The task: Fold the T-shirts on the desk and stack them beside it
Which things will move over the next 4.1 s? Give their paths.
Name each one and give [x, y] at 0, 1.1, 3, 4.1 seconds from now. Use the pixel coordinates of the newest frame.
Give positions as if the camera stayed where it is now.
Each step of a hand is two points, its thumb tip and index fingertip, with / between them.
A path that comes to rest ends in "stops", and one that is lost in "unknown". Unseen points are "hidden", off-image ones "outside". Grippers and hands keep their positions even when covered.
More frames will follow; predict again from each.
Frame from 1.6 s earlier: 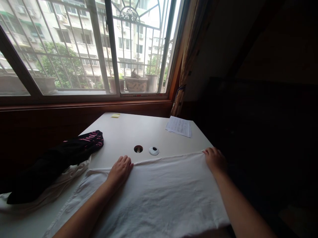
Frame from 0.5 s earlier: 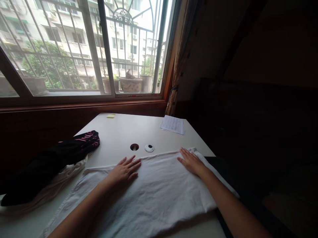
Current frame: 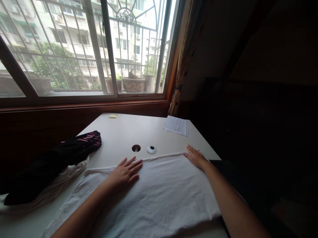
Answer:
white T-shirt: [155, 194] [152, 196] [149, 201] [148, 201]
left hand: [139, 177]/[144, 164] [131, 179]/[138, 168] [64, 212]/[69, 197] [63, 207]/[67, 197]
right hand: [184, 153]/[186, 147] [227, 188]/[222, 177] [231, 185]/[235, 189] [231, 189]/[235, 198]

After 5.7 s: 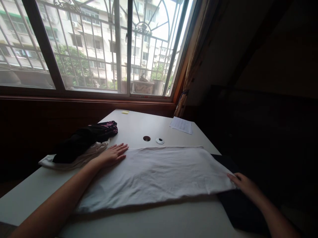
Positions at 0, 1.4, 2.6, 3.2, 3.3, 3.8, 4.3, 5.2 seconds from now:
white T-shirt: [157, 176] [131, 178] [151, 184] [152, 182] [152, 182] [152, 183] [153, 182] [153, 185]
left hand: [126, 156]/[129, 148] [116, 160]/[119, 149] [125, 164]/[130, 157] [126, 167]/[131, 157] [126, 168]/[132, 157] [128, 162]/[133, 155] [141, 154]/[147, 150] [143, 142]/[146, 142]

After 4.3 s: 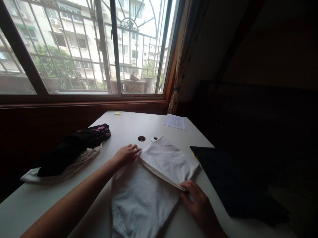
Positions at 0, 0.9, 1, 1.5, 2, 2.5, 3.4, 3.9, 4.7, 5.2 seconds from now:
white T-shirt: [150, 184] [149, 188] [148, 192] [140, 193] [141, 195] [140, 196] [142, 185] [142, 184] [142, 186] [140, 182]
left hand: [137, 156]/[143, 151] [137, 144]/[139, 143] [132, 144]/[134, 144] [102, 171]/[104, 171] [97, 179]/[99, 181] [104, 183]/[110, 180] outside/[161, 208] outside/[164, 225] [169, 173]/[170, 160] [156, 149]/[153, 142]
right hand: [183, 191]/[179, 187] [188, 195]/[187, 188] [184, 203]/[181, 196] outside outside outside [165, 165]/[163, 155] [170, 161]/[168, 153] [176, 158]/[171, 152] [175, 161]/[172, 154]

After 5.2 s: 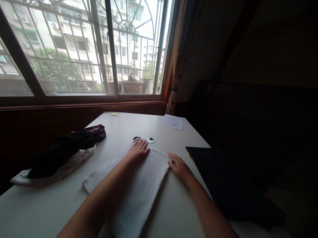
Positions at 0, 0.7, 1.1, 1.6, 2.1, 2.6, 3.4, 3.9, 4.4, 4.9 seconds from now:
white T-shirt: [133, 184] [141, 186] [138, 185] [137, 183] [137, 183] [137, 183] [137, 184] [148, 186] [158, 188] [165, 188]
left hand: [150, 149]/[148, 143] [139, 149]/[134, 143] [125, 149]/[125, 143] [119, 147]/[121, 139] [124, 153]/[128, 146] [123, 152]/[126, 145] [122, 152]/[121, 143] [126, 158]/[127, 148] [133, 159]/[134, 150] [146, 160]/[143, 155]
right hand: [169, 162]/[166, 154] [161, 170]/[158, 164] [162, 168]/[158, 164] [163, 157]/[160, 150] [129, 156]/[133, 147] [154, 151]/[157, 144] [160, 178]/[163, 162] [171, 183]/[173, 169] [194, 206]/[191, 196] [205, 203]/[203, 204]

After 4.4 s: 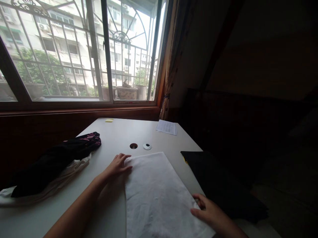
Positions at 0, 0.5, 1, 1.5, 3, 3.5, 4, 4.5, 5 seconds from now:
white T-shirt: [158, 195] [165, 193] [183, 184] [230, 175] [234, 183] [229, 182] [228, 179] [227, 179] [223, 179]
folded dark navy T-shirt: [220, 185] [220, 185] [220, 185] [220, 185] [220, 185] [220, 185] [220, 185] [220, 185] [185, 161]
left hand: [131, 167]/[132, 158] [144, 168]/[141, 163] [160, 158]/[162, 156] [191, 139]/[193, 132] [186, 147]/[187, 143] [185, 148]/[185, 142] [185, 151]/[184, 143] [226, 192]/[228, 183] [214, 187]/[213, 180]
right hand: [192, 210]/[188, 200] [202, 206]/[200, 207] [222, 201]/[214, 196] [273, 186]/[269, 181] [273, 191]/[285, 193] [264, 203]/[284, 201] [257, 204]/[286, 205] [269, 205]/[276, 206] [235, 180]/[234, 177]

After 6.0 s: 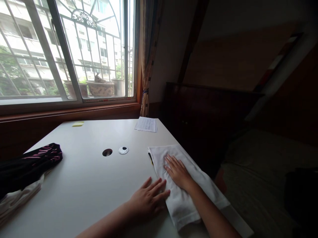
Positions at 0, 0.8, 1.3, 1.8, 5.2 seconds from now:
black T-shirt with pink lettering: [26, 167] [26, 167] outside outside [100, 204]
left hand: [163, 211]/[171, 192] [116, 198]/[126, 185] [25, 180]/[26, 167] outside [64, 200]/[79, 184]
right hand: [169, 168]/[166, 158] [163, 169]/[158, 158] [166, 164]/[165, 160] [166, 165]/[165, 160] unknown

